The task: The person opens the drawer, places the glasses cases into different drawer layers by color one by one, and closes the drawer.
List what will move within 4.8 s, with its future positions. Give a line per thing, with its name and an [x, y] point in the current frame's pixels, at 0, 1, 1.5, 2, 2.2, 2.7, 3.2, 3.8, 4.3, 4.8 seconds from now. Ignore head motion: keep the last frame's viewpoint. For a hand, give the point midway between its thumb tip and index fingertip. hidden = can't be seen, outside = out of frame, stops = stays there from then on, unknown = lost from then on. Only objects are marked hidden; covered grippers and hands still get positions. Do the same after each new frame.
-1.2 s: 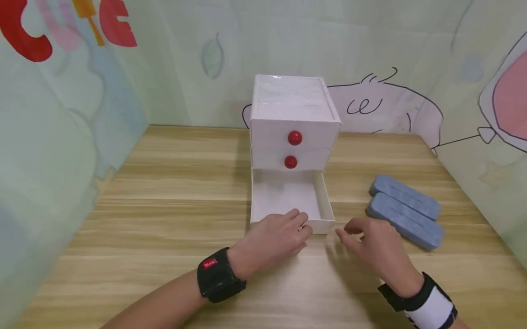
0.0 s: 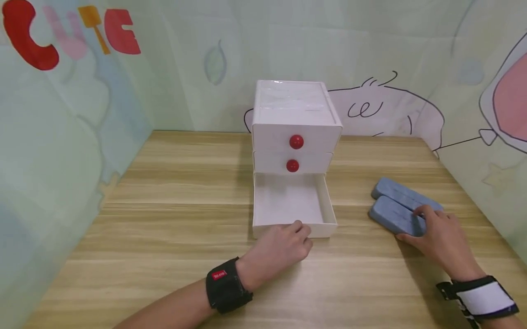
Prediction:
white drawer with red knob: [294, 208] [293, 208] [293, 208] [293, 208] [293, 211] [292, 214] [291, 216] stops
blue glasses case: [407, 222] [397, 214] [371, 200] [338, 195] [323, 194] [305, 194] [295, 196] [291, 198] [291, 200] [291, 203]
right hand: [395, 224] [377, 211] [354, 202] [323, 199] [310, 199] [292, 199] [281, 202] [279, 203] stops

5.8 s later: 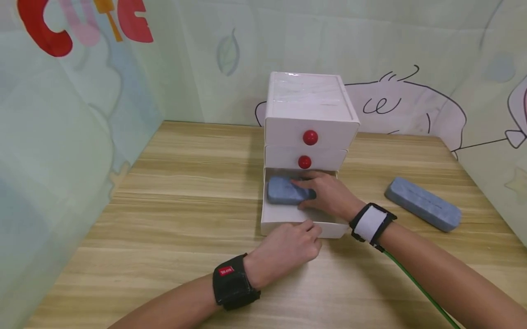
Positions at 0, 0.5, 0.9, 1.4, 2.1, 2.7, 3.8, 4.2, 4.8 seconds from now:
blue glasses case: [423, 204] [423, 204] [423, 204] [423, 204] [423, 204] [423, 204] [419, 202] [420, 201] [412, 197]
right hand: [285, 195] [285, 191] [286, 187] [286, 185] [305, 184] [357, 186] [394, 194] [394, 194] [385, 190]

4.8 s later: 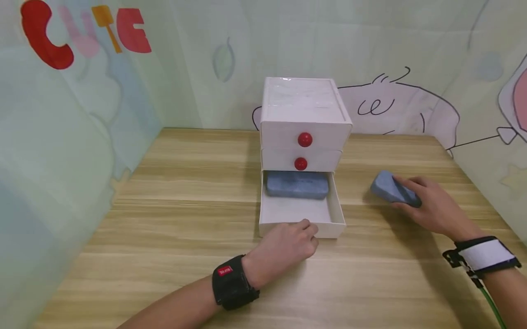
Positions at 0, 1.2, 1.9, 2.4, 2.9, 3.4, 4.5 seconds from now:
white drawer with red knob: [301, 209] [300, 210] [300, 213] [297, 218] stops
blue glasses case: [406, 195] [344, 192] [314, 194] [303, 198] [298, 201] [296, 203] [295, 206]
right hand: [381, 189] [326, 196] [296, 201] [286, 204] [279, 206] stops

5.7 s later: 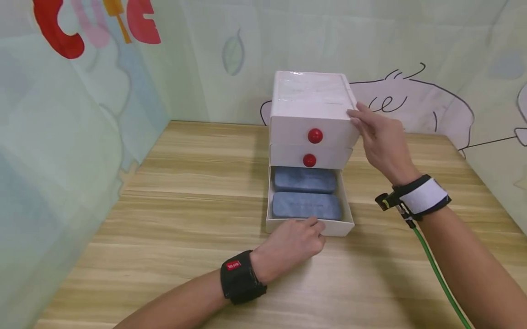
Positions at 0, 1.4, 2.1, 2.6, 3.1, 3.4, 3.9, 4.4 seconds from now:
white drawer with red knob: [308, 217] [308, 212] [308, 202] [308, 198] stops
left hand: [302, 236] [302, 226] [300, 217] [300, 214] stops

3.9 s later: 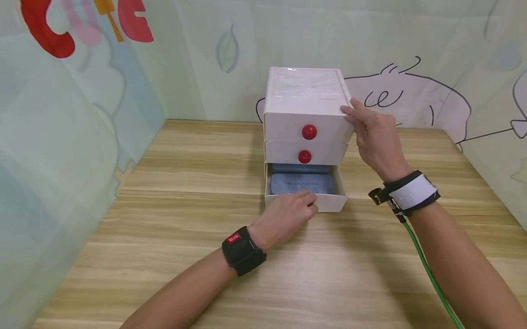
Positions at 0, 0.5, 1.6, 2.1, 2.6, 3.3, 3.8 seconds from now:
left hand: [299, 209] [297, 208] [296, 206] [286, 203] [267, 198] stops

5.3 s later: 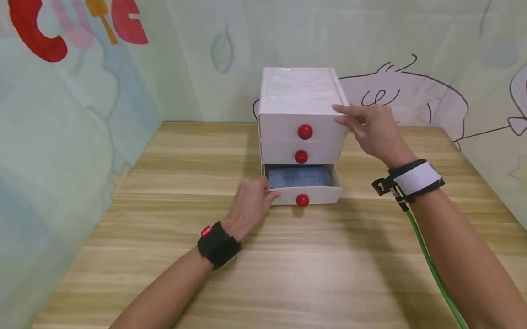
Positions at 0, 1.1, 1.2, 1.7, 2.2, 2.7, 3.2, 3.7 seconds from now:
white drawer with red knob: [301, 189] [301, 188] [301, 188] [301, 186] [299, 184] [299, 179] [298, 175] [299, 172]
left hand: [266, 193] [296, 199] [295, 199] [298, 197] [294, 193] [294, 184] [290, 181] [287, 183]

